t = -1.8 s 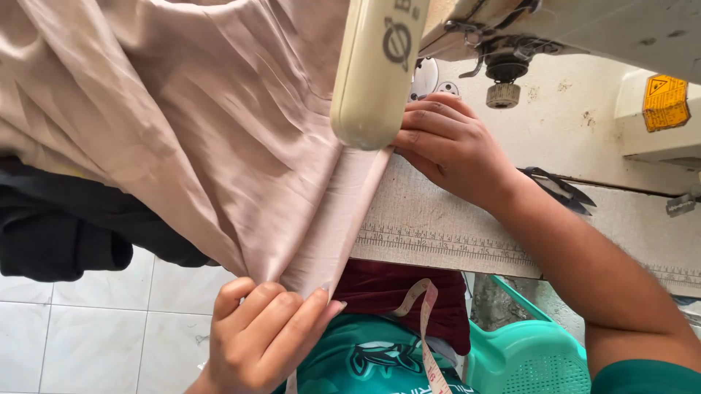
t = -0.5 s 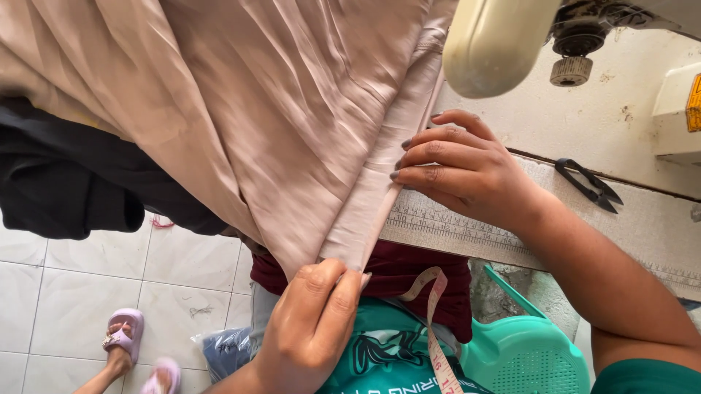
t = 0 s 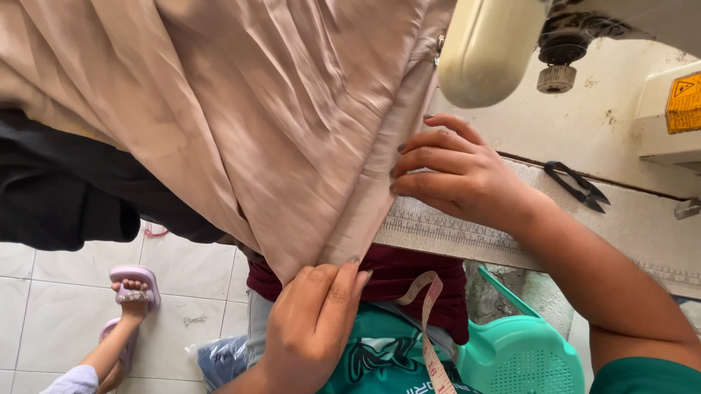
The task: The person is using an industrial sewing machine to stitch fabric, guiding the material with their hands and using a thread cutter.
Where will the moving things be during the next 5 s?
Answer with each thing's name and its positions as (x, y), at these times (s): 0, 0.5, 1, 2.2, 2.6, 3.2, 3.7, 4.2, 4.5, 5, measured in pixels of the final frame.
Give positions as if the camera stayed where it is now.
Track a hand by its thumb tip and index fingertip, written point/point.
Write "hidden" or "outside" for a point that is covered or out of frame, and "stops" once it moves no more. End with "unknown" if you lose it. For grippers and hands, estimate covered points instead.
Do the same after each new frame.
beige satin garment: (257, 120) (262, 125) (267, 121) (275, 79) outside outside outside outside outside outside
left hand: (366, 273)/(354, 265) (369, 266)/(366, 270) (379, 268)/(374, 268) (417, 240)/(411, 241) (423, 13)/(435, 32) (432, 25)/(445, 10) (427, 9)/outside outside outside outside
right hand: (401, 191)/(394, 185) (405, 195)/(397, 193) (413, 196)/(401, 194) (413, 204)/(406, 197) (417, 206)/(408, 193) (415, 204)/(405, 189) (417, 191)/(408, 174) (427, 166)/(418, 152) (429, 149)/(421, 136) (429, 120)/(421, 106)

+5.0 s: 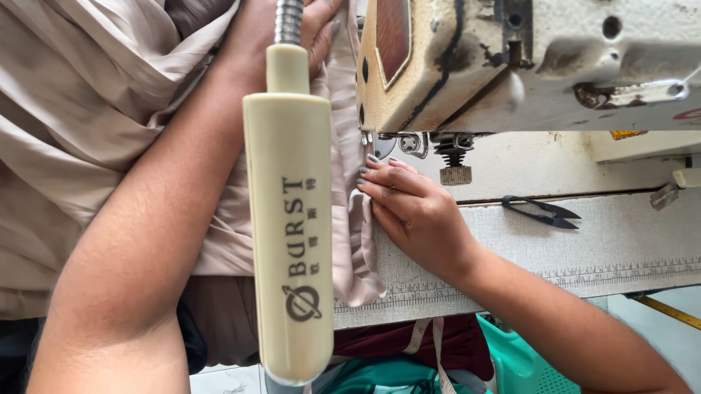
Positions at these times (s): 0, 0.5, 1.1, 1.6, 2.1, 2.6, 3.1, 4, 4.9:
beige satin garment: (126, 126) (141, 141) (193, 223) (184, 222) (187, 230) (173, 244) (196, 264) (204, 277) (191, 267)
left hand: (330, 23)/(341, 1) (321, 147)/(351, 128) outside (231, 262)/(223, 266) unknown
right hand: (372, 201)/(360, 190) (366, 195)/(354, 185) (381, 210)/(369, 198) (378, 223)/(366, 216) (382, 230)/(376, 220) (396, 233)/(392, 229) (391, 245)/(381, 238) (377, 270)/(366, 264) (375, 267)/(371, 260)

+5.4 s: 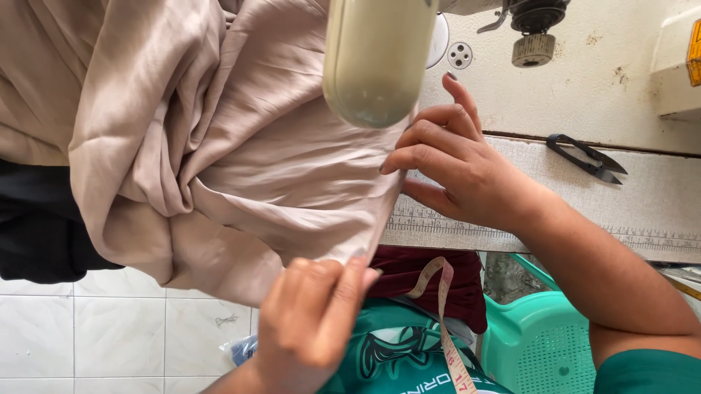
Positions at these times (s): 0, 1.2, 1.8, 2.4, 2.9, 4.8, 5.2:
beige satin garment: (219, 142) (195, 111) (172, 46) (161, 14) (161, 5) (220, 48) (177, 105)
left hand: (373, 271)/(356, 255) (379, 164)/(406, 139) (407, 178)/(415, 142) (399, 142)/(413, 109) (397, 105)/(414, 70) (182, 39)/(179, 32) outside
right hand: (395, 183)/(388, 166) (424, 224)/(404, 211) (429, 226)/(407, 208) (422, 188)/(406, 171) (415, 142)/(406, 134) (407, 118)/(399, 107) (404, 131)/(395, 113)

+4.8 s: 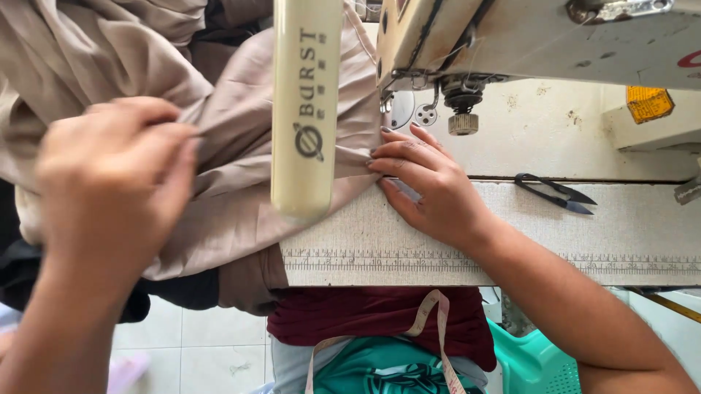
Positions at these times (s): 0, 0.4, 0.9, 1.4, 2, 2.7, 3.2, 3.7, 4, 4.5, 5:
beige satin garment: (219, 142) (186, 187) (181, 192) (175, 204) (191, 211) (192, 235) (187, 233) (191, 233) (207, 240) (214, 242) (215, 240)
left hand: (190, 139)/(188, 134) (57, 31)/(128, 39) (290, 242)/(283, 230) (351, 312)/(341, 303) (343, 308)/(300, 308) (291, 365)/(288, 355) (254, 334)/(270, 325) (281, 334)/(272, 324) (338, 367)/(333, 359) (350, 359)/(344, 351) (340, 349)/(340, 340)
right hand: (381, 178)/(373, 170) (380, 188)/(370, 175) (399, 167)/(386, 163) (392, 174)/(378, 170) (383, 209)/(372, 200) (379, 213)/(372, 207) (379, 210)/(372, 208) (378, 210)/(373, 207) (379, 222)/(374, 216) (379, 248)/(374, 245) (380, 244)/(371, 241)

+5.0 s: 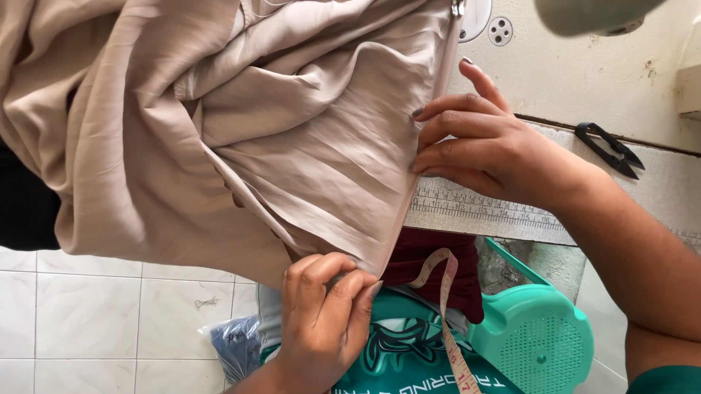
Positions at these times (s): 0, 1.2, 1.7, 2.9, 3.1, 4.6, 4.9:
beige satin garment: (225, 137) (239, 127) (264, 115) (303, 96) (301, 98) (327, 77) (217, 42)
left hand: (373, 284)/(370, 275) (399, 282)/(397, 280) (438, 288)/(432, 291) (452, 71)/(433, 77) (456, 61)/(433, 73) (441, 106)/(459, 108) (451, 97)/(460, 106)
right hand: (429, 172)/(417, 168) (409, 166)/(418, 167) (448, 203)/(435, 187) (456, 191)/(445, 179) (455, 191)/(444, 179) (449, 193)/(440, 179) (447, 193)/(439, 180)

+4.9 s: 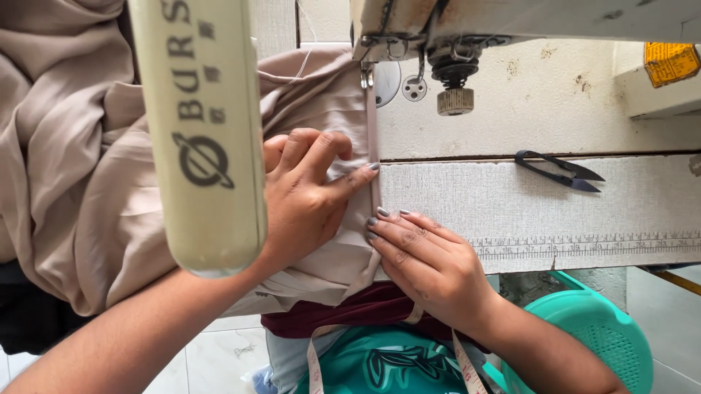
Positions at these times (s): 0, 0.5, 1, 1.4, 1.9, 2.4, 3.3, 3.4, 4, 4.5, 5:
beige satin garment: (137, 186) (134, 153) (119, 142) (129, 133) (143, 112) (155, 148) (143, 218) (143, 215) (139, 216) (154, 221) (164, 221)
left hand: (357, 173)/(373, 175) (350, 145)/(372, 144) (345, 115)/(371, 115) (339, 92)/(345, 105) (329, 76)/(326, 90) (300, 190)/(312, 162) (151, 358)/(152, 358) (118, 384)/(119, 388) (253, 272)/(237, 264) (278, 288)/(293, 265) (333, 310)/(310, 301)
right hand: (382, 252)/(372, 241) (375, 229)/(368, 217) (373, 199)/(366, 189) (367, 177)/(361, 167) (357, 150)/(353, 141) (362, 141)/(354, 129) (348, 232)/(336, 229) (349, 234)/(342, 232) (343, 224)/(338, 226) (355, 241)/(347, 235) (341, 253)/(323, 248)

